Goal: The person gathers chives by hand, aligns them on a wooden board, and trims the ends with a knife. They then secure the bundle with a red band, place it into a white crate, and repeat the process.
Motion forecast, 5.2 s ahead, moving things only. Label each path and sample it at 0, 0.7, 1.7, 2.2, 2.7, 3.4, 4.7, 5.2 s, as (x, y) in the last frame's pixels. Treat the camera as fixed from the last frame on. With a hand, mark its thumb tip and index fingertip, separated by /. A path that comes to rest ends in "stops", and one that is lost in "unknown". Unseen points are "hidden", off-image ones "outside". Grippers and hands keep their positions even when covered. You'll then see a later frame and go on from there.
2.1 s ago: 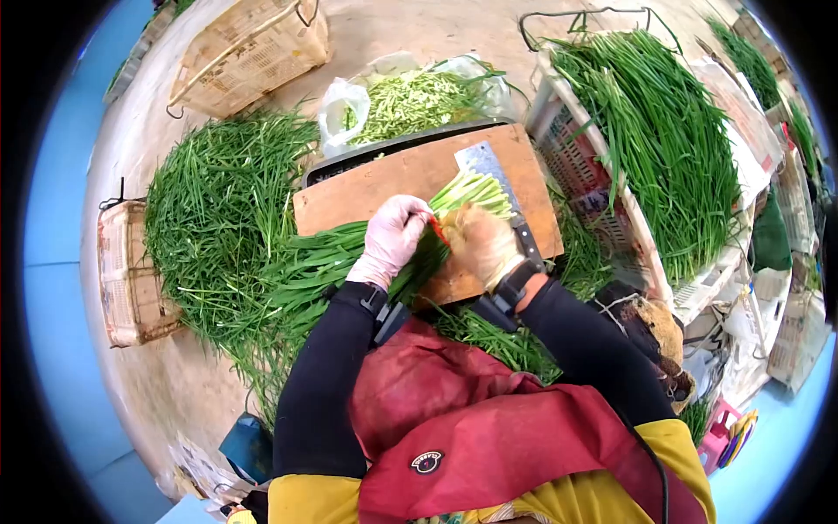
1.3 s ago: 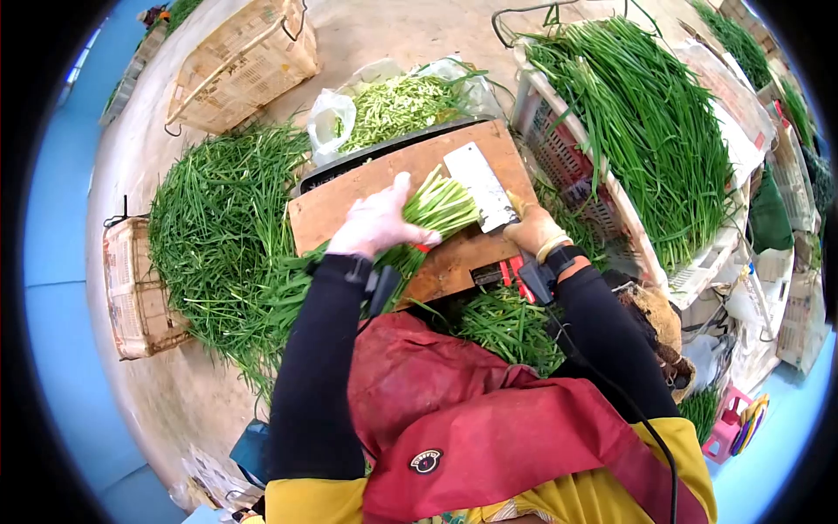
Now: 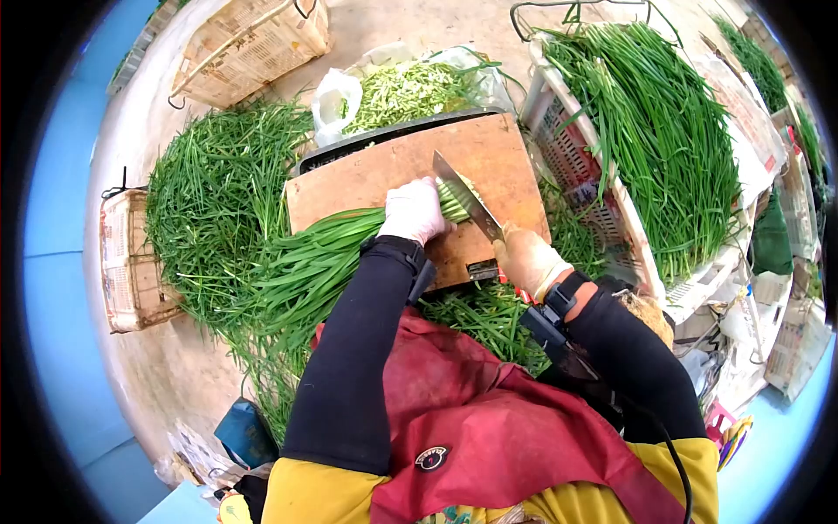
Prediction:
chive bundle with red band: (348, 242) (352, 237) (294, 254) (238, 361) (435, 496) (589, 463) hidden hidden
cleaver with black handle: (473, 203) (442, 183) (418, 139) (476, 194) stops
left hand: (450, 226)/(430, 190) (446, 214)/(420, 183) (303, 212)/(273, 177) (170, 362)/(90, 260) outside/(212, 469) (600, 504)/(570, 492) (349, 303)/(338, 316) (688, 493)/(686, 484)
right hand: (498, 242)/(503, 240) (466, 214)/(466, 214) (448, 143)/(451, 138) (341, 368)/(293, 231) (445, 470)/(430, 392) (565, 451)/(629, 395) unknown

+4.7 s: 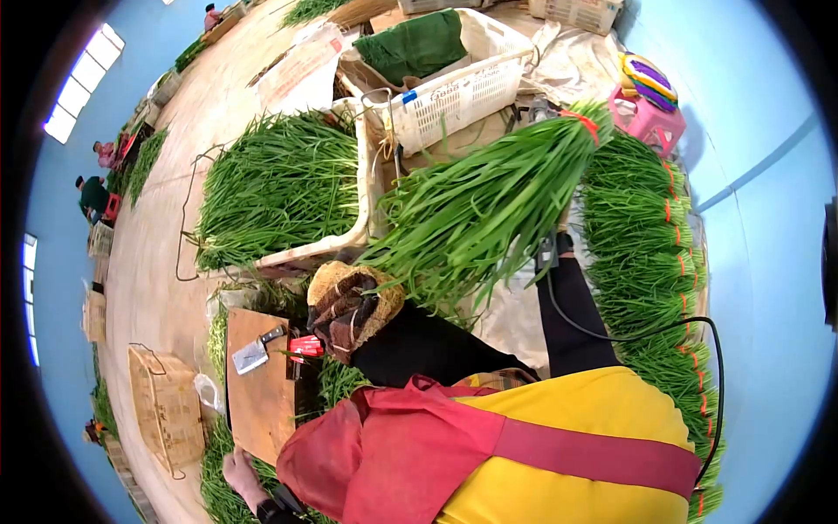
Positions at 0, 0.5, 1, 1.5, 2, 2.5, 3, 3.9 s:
chive bundle with red band: hidden hidden (434, 194) (431, 194) (426, 196) (421, 198) (396, 179) (370, 191)
left hand: (235, 444)/(239, 453) (349, 289)/(354, 287) (389, 266)/(365, 260) (384, 277)/(373, 273) (415, 319)/(418, 311) (390, 268)/(385, 273) (379, 261)/(374, 254) (341, 272)/(343, 271)

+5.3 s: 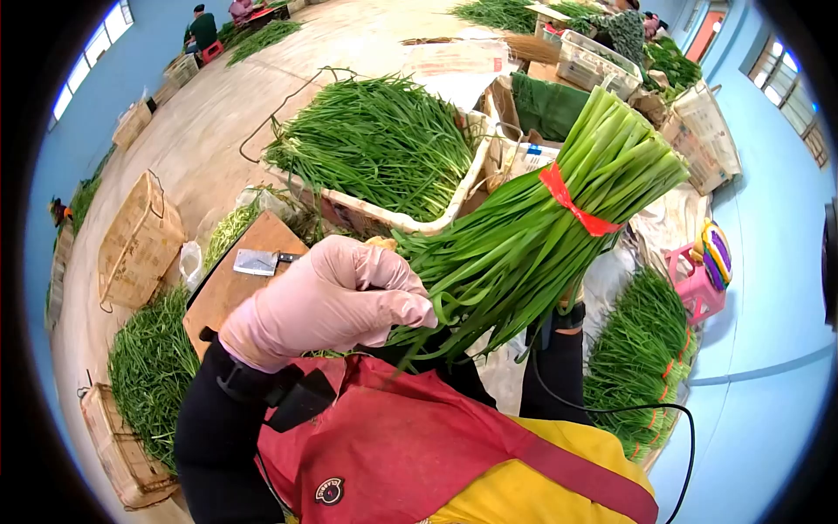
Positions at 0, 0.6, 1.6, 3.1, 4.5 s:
left hand: (419, 305)/(419, 309) (499, 231)/(493, 248) (520, 252)/(522, 248) (115, 268)/(120, 261) (246, 350)/(234, 323)

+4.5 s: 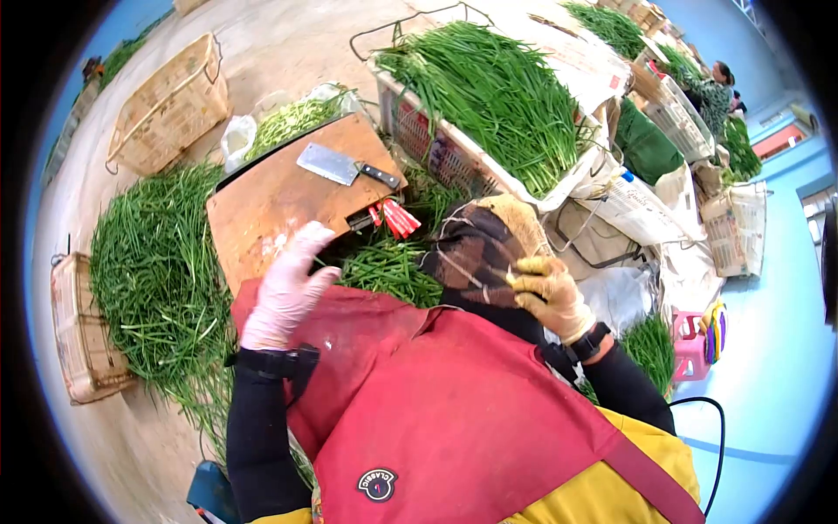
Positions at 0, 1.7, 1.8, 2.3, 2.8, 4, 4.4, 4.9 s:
loose handful of chives: hidden (421, 70) (421, 72) (421, 84) (431, 101) (497, 97) (462, 138) (342, 278)
left hand: (331, 270)/(327, 232) (379, 201)/(381, 189) (379, 201)/(381, 189) (397, 83)/(404, 89) (402, 92)/(409, 94) (363, 61)/(374, 47) (404, 246)/(447, 217) (256, 350)/(248, 334)
right hand: (521, 296)/(515, 279) (409, 83)/(414, 64) (418, 79)/(414, 68) (420, 92)/(409, 72) (433, 79)/(411, 85) (621, 34)/(608, 15) (553, 44)/(540, 21) (444, 180)/(413, 164)

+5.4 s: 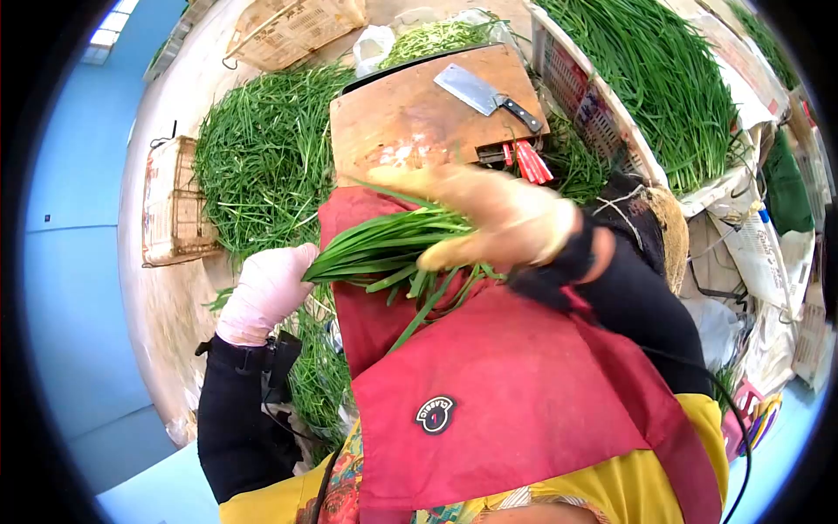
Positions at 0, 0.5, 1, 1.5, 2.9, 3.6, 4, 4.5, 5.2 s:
loose handful of chives: (399, 245) (382, 247) (367, 254) (370, 234) (366, 244) (365, 245) (362, 249) (369, 254) (331, 199)
left hand: (315, 269)/(309, 261) (297, 289)/(293, 277) (323, 326)/(322, 316) (332, 318)/(335, 313) (329, 307)/(330, 311) (328, 310)/(329, 306) (324, 304)/(324, 293) (322, 308)/(321, 296) (249, 222)/(248, 208)
right hand: (440, 248)/(393, 167) (460, 236)/(454, 180) (529, 132)/(524, 130) (430, 210)/(412, 192) (551, 137)/(536, 127) (444, 177)/(425, 172) (409, 211)/(410, 206) (492, 197)/(490, 184) (472, 208)/(468, 219)

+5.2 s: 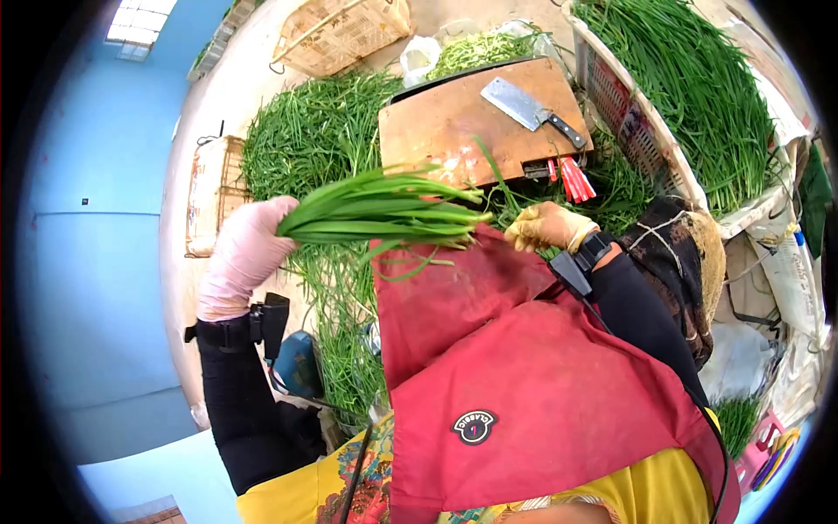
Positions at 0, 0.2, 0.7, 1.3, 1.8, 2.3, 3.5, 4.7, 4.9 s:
loose handful of chives: (380, 212) (383, 166) (452, 276) (444, 261) (450, 257) (476, 253) (487, 263) stops
left hand: (299, 230)/(298, 216) (299, 225)/(302, 175) (403, 381)/(409, 324) (403, 256)/(399, 244) (441, 263)/(447, 225) (481, 278)/(485, 243) (491, 281)/(498, 248) stops
right hand: (515, 225)/(511, 235) (500, 232)/(480, 232) (503, 193)/(481, 195) (456, 181)/(437, 183) (456, 200)/(431, 181) (506, 183)/(495, 172) (579, 126)/(571, 127) (498, 223)/(492, 218) (503, 223)/(500, 219)

